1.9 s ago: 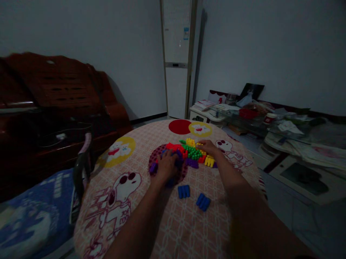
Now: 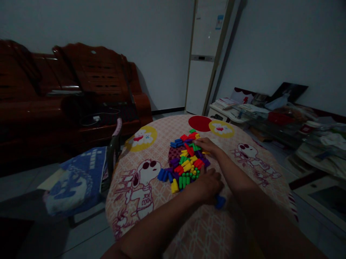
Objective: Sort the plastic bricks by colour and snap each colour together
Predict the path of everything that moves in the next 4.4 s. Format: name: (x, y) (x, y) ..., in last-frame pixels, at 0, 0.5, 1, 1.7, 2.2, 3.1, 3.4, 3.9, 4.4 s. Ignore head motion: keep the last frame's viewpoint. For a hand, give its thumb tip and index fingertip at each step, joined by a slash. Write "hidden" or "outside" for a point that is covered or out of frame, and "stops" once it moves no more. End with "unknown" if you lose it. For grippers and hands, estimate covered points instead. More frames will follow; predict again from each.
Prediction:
pile of mixed-colour plastic bricks: (185, 162) (191, 164) (187, 159) (192, 153) stops
blue plastic brick: (220, 202) (199, 177) stops
yellow plastic brick: hidden (207, 154) (207, 154) (207, 154) (211, 147) (225, 147) stops
yellow plastic brick: hidden hidden hidden (182, 151) (205, 148) (211, 150) (216, 147) (213, 148) (234, 145)
left hand: (219, 199)/(221, 190) (184, 185)/(187, 164) (180, 179)/(183, 157) (184, 155)/(179, 153) (205, 150)/(207, 143) (213, 153)/(213, 150) (218, 144)/(216, 146) (215, 143)/(213, 146) (208, 141)/(207, 140)
right hand: (194, 143)/(193, 144) (216, 154)/(215, 148) (188, 184)/(189, 159) (212, 148)/(210, 144) (212, 147)/(210, 147) (229, 147)/(229, 145) (221, 147)/(215, 141) (215, 150)/(212, 145) (233, 146)/(235, 147)

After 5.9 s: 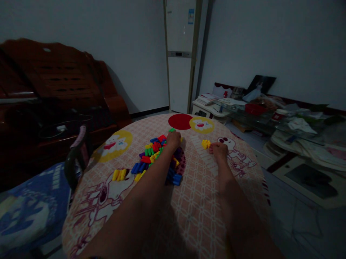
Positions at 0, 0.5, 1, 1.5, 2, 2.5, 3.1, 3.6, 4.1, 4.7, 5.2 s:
yellow plastic brick: (205, 144) (206, 144) (204, 144) (210, 142) (211, 140) (209, 141) (204, 144) stops
yellow plastic brick: (209, 144) (208, 144) (210, 141) (212, 138) (219, 139) hidden hidden hidden (199, 151) stops
yellow plastic brick: (181, 138) (199, 145) (196, 147) (201, 147) stops
left hand: (178, 139)/(180, 137) (195, 144)/(198, 142) (193, 147)/(196, 145) (197, 146)/(200, 144) (201, 143)/(203, 142) (199, 148)/(202, 140) (203, 148)/(203, 143) (202, 149)/(202, 141) (198, 143)/(199, 135) (154, 158)/(157, 159) (167, 141)/(170, 139)
right hand: (212, 146)/(210, 145) (212, 146)/(210, 145) (207, 143)/(208, 143) (216, 139)/(216, 139) (219, 140)/(219, 141) (210, 147)/(206, 143) (208, 144)/(204, 142) (208, 144)/(204, 139) (210, 143)/(207, 138) (213, 142)/(211, 138) (213, 142)/(211, 138)

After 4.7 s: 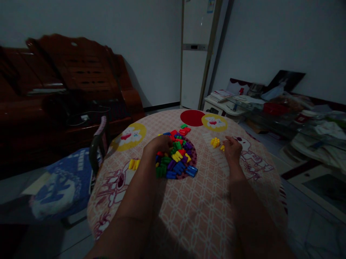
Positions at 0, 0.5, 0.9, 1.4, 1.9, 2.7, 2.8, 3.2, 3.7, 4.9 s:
yellow plastic brick: hidden (183, 137) (207, 144) (223, 135) (223, 138) (218, 140) stops
yellow plastic brick: hidden hidden (159, 136) (159, 136) (159, 136) (159, 136) (159, 136) (159, 136) (189, 133) (222, 139)
left hand: (166, 151)/(168, 152) (180, 136)/(183, 134) (202, 144)/(204, 141) (201, 144)/(204, 142) (202, 151)/(203, 148) (200, 143)/(202, 140) (194, 137)/(196, 135) (160, 138)/(159, 134) (188, 133)/(186, 130) (153, 119)/(152, 118)
right hand: (226, 141)/(224, 137) (226, 141)/(224, 137) (211, 141)/(208, 139) (223, 138)/(224, 136) (225, 138)/(226, 140) (224, 139)/(221, 141) (225, 139)/(223, 141) (228, 139)/(224, 142) (220, 134)/(217, 137) (223, 141)/(222, 143)

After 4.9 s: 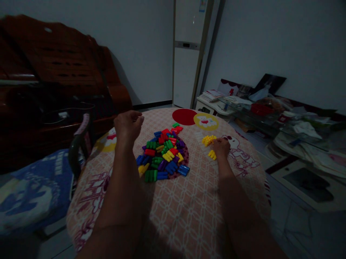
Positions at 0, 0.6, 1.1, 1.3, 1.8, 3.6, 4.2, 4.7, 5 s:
yellow plastic brick: (123, 166) (123, 166) (131, 140) (165, 136) (187, 134) (208, 138) (208, 139) (203, 141) (203, 141)
left hand: (143, 118)/(143, 116) (118, 162)/(119, 158) (131, 143)/(130, 143) (164, 137)/(163, 135) (187, 135)/(185, 134) (208, 143)/(207, 131) (208, 144)/(211, 133) (183, 134)/(185, 128) (157, 148)/(159, 148)
right hand: (215, 140)/(213, 142) (214, 142)/(216, 140) (217, 140)/(216, 139) (214, 140)/(213, 139) (213, 141)/(210, 134) (216, 139)/(215, 137) unknown

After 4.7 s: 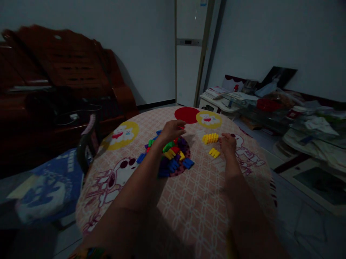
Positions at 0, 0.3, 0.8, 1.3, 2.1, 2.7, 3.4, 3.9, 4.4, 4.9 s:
yellow plastic brick: (169, 154) (169, 154) (169, 154) (174, 147) (219, 138) stops
yellow plastic brick: hidden hidden hidden hidden hidden hidden hidden (175, 139) (181, 136) (181, 135)
left hand: (184, 132)/(186, 126) (158, 147)/(161, 146) (169, 147)/(171, 144) (174, 147)/(172, 147) (184, 138)/(183, 138) (170, 132)/(171, 132) (175, 145)/(177, 146) (175, 141)/(174, 144) (179, 138)/(179, 140) (178, 137)/(179, 138)
right hand: (222, 138)/(220, 133) (221, 138)/(221, 134) (221, 138)/(221, 134) (224, 136)/(223, 132) (221, 137)/(220, 135) (221, 139)/(217, 141) (223, 136)/(220, 139) (221, 131)/(219, 132) unknown

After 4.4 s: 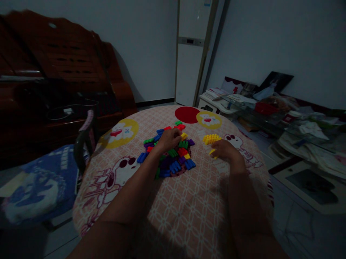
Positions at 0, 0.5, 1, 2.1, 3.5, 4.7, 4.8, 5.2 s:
yellow plastic brick: (215, 152) (215, 150) (214, 150) (213, 140) stops
yellow plastic brick: (183, 136) (183, 135) (183, 135) (184, 135) (219, 149) (217, 147) stops
left hand: (181, 138)/(181, 140) (180, 137)/(181, 138) (180, 137)/(180, 139) (181, 138)/(182, 139) (189, 136)/(189, 138) (187, 134)/(185, 137) (182, 132)/(181, 134) (166, 142)/(167, 140)

